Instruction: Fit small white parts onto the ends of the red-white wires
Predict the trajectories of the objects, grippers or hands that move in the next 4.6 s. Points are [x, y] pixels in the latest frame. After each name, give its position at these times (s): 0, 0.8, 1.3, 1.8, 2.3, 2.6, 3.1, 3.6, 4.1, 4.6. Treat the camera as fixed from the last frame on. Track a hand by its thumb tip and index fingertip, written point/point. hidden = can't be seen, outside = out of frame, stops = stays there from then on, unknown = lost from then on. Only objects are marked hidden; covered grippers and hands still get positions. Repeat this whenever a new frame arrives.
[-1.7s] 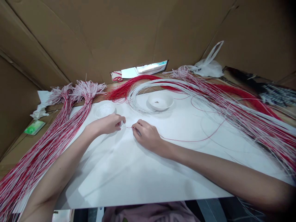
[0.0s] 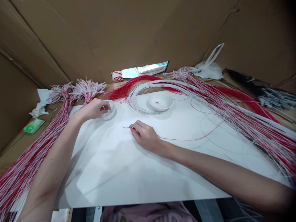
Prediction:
small white plastic part: hidden hidden hidden hidden hidden hidden [117, 122] [122, 127] hidden hidden
left hand: [106, 111]/[109, 112] [105, 114]/[107, 116] [113, 122]/[117, 123] [120, 123]/[118, 123] [105, 115]/[108, 116] [105, 114]/[107, 116] [113, 120]/[114, 123] [116, 129]/[119, 129] [107, 113]/[109, 112] [106, 115]/[108, 115]

